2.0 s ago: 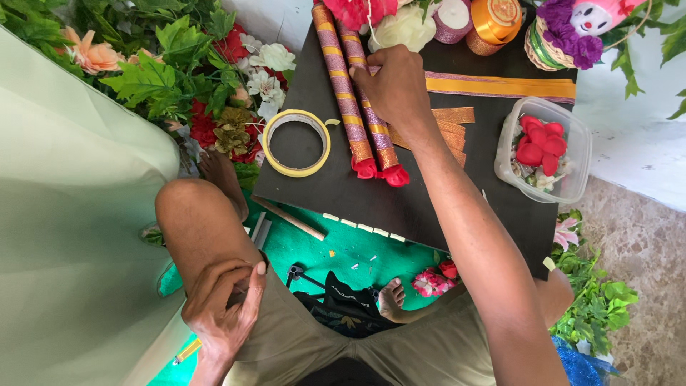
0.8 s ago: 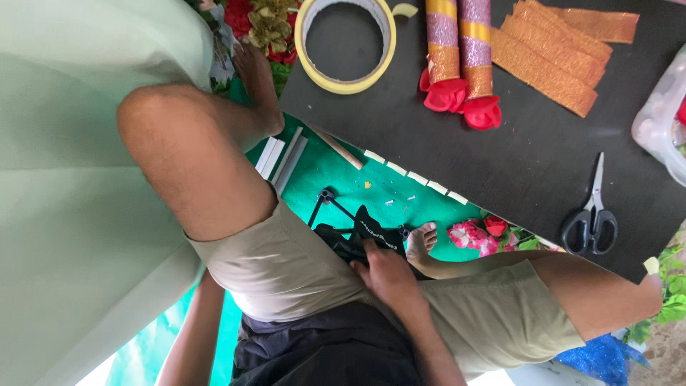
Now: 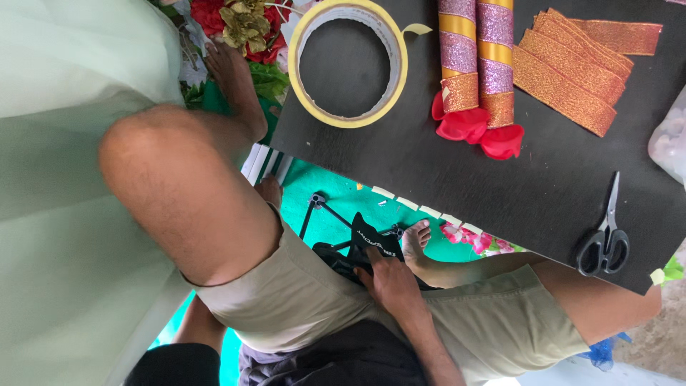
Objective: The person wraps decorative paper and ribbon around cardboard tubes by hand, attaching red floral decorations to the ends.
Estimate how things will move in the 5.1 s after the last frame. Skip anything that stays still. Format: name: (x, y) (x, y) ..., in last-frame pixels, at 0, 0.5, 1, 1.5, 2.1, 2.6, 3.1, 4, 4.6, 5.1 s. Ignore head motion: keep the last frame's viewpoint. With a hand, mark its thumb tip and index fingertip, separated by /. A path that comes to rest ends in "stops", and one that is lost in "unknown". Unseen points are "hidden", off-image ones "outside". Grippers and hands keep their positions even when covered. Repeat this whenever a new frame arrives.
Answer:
grey tube: hidden hidden (211, 326) (496, 334) (659, 195) (620, 157) (616, 147) (627, 150) (627, 152) (512, 318)
left hand: (282, 188)/(272, 183) (227, 272)/(219, 274) (217, 274)/(219, 275) (483, 325)/(483, 357) (450, 368)/(439, 369) (414, 319)/(405, 322) (410, 317)/(399, 322) (402, 303)/(391, 309) (418, 319)/(408, 320) (497, 342)/(487, 245)
right hand: (357, 269)/(366, 260) (353, 269)/(365, 250) (342, 305)/(342, 276) (503, 348)/(501, 327) (668, 164)/(679, 192) (618, 123)/(663, 147) (603, 116)/(649, 133) (598, 132)/(647, 153) (607, 155)/(638, 177) (497, 352)/(517, 341)

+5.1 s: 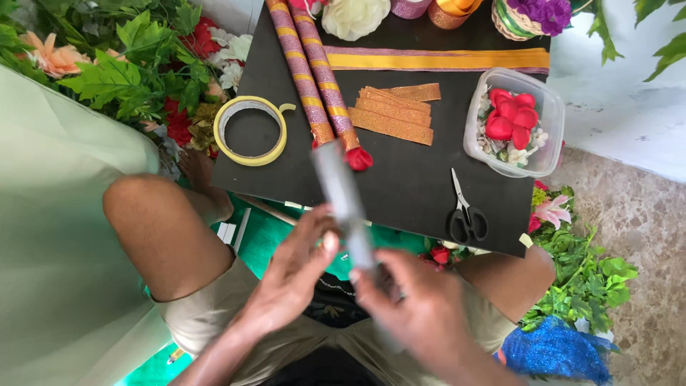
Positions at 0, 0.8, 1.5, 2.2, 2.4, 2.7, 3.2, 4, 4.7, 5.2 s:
grey tube: (358, 244) (290, 281) (305, 283) (312, 289) (312, 289) (313, 288) (370, 232) (300, 90) (362, 218) (365, 207)
yellow satin ribbon strip: (435, 62) (435, 62) (440, 62) (449, 67) (447, 67) (435, 70) (460, 96) (423, 187) (449, 194) (416, 216)
left hand: (329, 243)/(342, 209) (297, 229)/(317, 251) (316, 239)/(333, 261) (325, 247)/(340, 270) (325, 248)/(340, 272) (325, 243)/(341, 271) (388, 143)/(412, 202) outside/(325, 62) (450, 215)/(405, 204) (436, 190)/(400, 199)
right hand: (359, 274)/(370, 263) (354, 65)/(352, 57) (352, 61)/(355, 61) (339, 47)/(342, 54) (328, 38)/(330, 45) outside (451, 165)/(458, 157) (526, 371)/(510, 373) (461, 205)/(483, 173) (457, 187)/(460, 152)

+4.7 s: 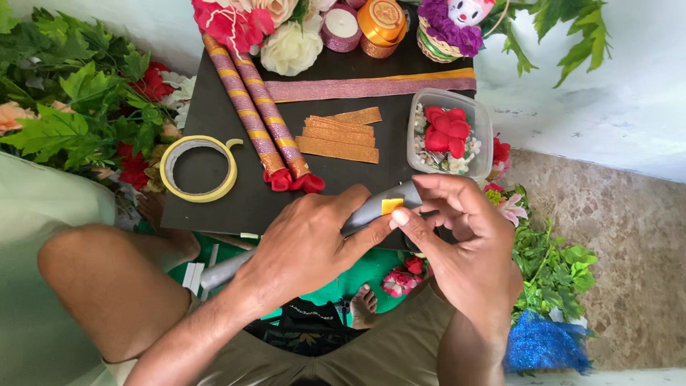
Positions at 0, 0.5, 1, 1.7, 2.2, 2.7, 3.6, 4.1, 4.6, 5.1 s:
grey tube: (311, 238) (312, 227) (310, 232) (294, 231) (298, 228) (299, 227) (295, 227) (297, 234) (294, 231) (288, 236)
yellow satin ribbon strip: (391, 206) (365, 230) (366, 236) (354, 236) (354, 235) (351, 234) (349, 234) (355, 236) (353, 239) (366, 236)
left hand: (391, 225)/(351, 220) (375, 204)/(346, 215) (383, 207)/(357, 230) (373, 203)/(337, 222) (377, 203)/(338, 219) (372, 193)/(339, 215) (368, 199)/(346, 216) (373, 205)/(345, 222) (373, 206)/(343, 221) (375, 221)/(351, 227)
right hand: (399, 215)/(415, 183) (393, 199)/(393, 166) (392, 208)/(390, 172) (383, 204)/(384, 167) (383, 197)/(383, 160) (381, 193)/(382, 158) (323, 255)/(316, 250) (329, 249)/(324, 256) (310, 275)/(310, 278) (409, 223)/(410, 217)

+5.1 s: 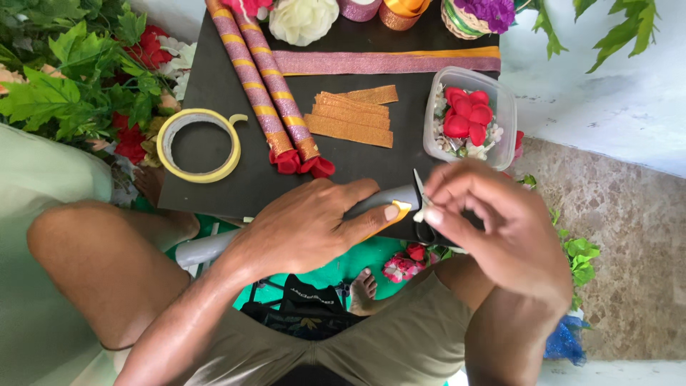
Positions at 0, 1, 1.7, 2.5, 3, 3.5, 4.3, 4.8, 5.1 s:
grey tube: (298, 226) (293, 216) (291, 214) (292, 214) (293, 215) (295, 218) (294, 217) (296, 215) (301, 214)
yellow satin ribbon strip: (381, 228) (377, 217) stops
small piece of masking tape: (420, 213) (400, 185) (397, 183) (397, 177) (397, 175) (395, 174) (397, 167) stops
left hand: (393, 214)/(365, 218) (389, 200)/(353, 214) (388, 197)/(350, 215) (389, 195)/(353, 213) (389, 197)/(359, 203) (384, 191)/(359, 194) (386, 191)/(361, 184) (385, 185)/(361, 179) (388, 190)/(364, 189)
right hand: (431, 217)/(431, 211) (400, 190)/(404, 188) (396, 188)/(402, 185) (397, 188)/(402, 180) (395, 188)/(385, 163) (398, 167)/(384, 163) (399, 179)/(385, 156) (398, 169)/(382, 151) (395, 177)/(388, 157)

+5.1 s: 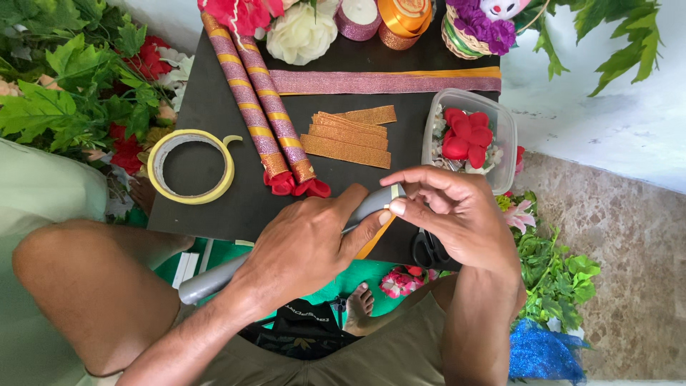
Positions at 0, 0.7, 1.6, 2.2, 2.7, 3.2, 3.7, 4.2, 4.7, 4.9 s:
grey tube: (293, 242) (291, 244) (308, 239) (317, 236) (321, 239) (324, 242) (324, 243) (325, 249) (339, 235) (337, 233)
yellow satin ribbon strip: (370, 243) (391, 208) (372, 242) (384, 236) (382, 240) (385, 239) (385, 239) (383, 242) (386, 241) (394, 236)
small piece of masking tape: (394, 193) (398, 199) (387, 180) (369, 155) (368, 150) hidden hidden hidden hidden hidden
left hand: (383, 220)/(359, 215) (383, 215)/(360, 192) (384, 204)/(348, 224) (365, 168)/(365, 210) (362, 150)/(362, 210) (360, 152)/(359, 220) (358, 148)/(357, 217) (356, 152)/(355, 221) (366, 160)/(378, 225) (373, 162)/(369, 224)
right hand: (390, 206)/(384, 185) (397, 183)/(383, 181) (393, 190)/(381, 169) (372, 191)/(377, 213) (371, 189)/(375, 213) (372, 192)/(378, 214) (373, 188)/(372, 196) (374, 190)/(363, 191) (383, 184)/(372, 183) (376, 185)/(367, 180)

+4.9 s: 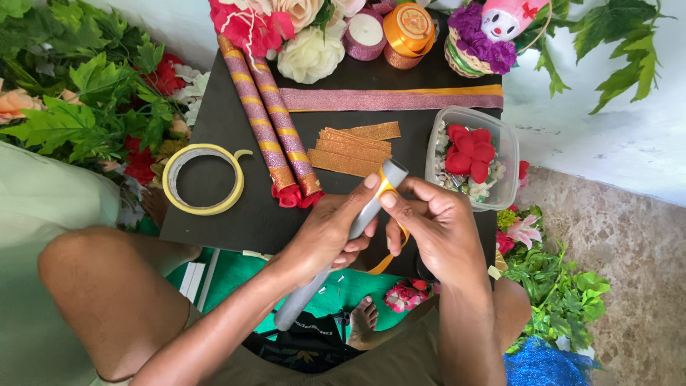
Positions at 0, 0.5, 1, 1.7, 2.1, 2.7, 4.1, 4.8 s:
grey tube: (341, 244) (336, 244) (335, 249) (360, 241) (351, 242) (345, 240) (349, 230) (345, 230)
yellow satin ribbon strip: (397, 249) (403, 246) (405, 243) (416, 245) (410, 246) (403, 253) stops
small piece of masking tape: hidden hidden hidden hidden hidden (394, 153) (397, 155) (382, 142)
left hand: (376, 177)/(372, 236) (363, 162)/(363, 228) (365, 158)/(360, 231) (386, 183)/(404, 237) (378, 184)/(380, 235) (358, 162)/(369, 222) (371, 175)/(376, 226) (359, 157)/(368, 217)
right hand: (379, 198)/(370, 194) (380, 199)/(376, 213) (379, 199)/(378, 200) (394, 200)/(382, 201) (386, 199)/(380, 196) (382, 196)/(377, 211) (380, 191)/(370, 189) (373, 193)/(369, 207)

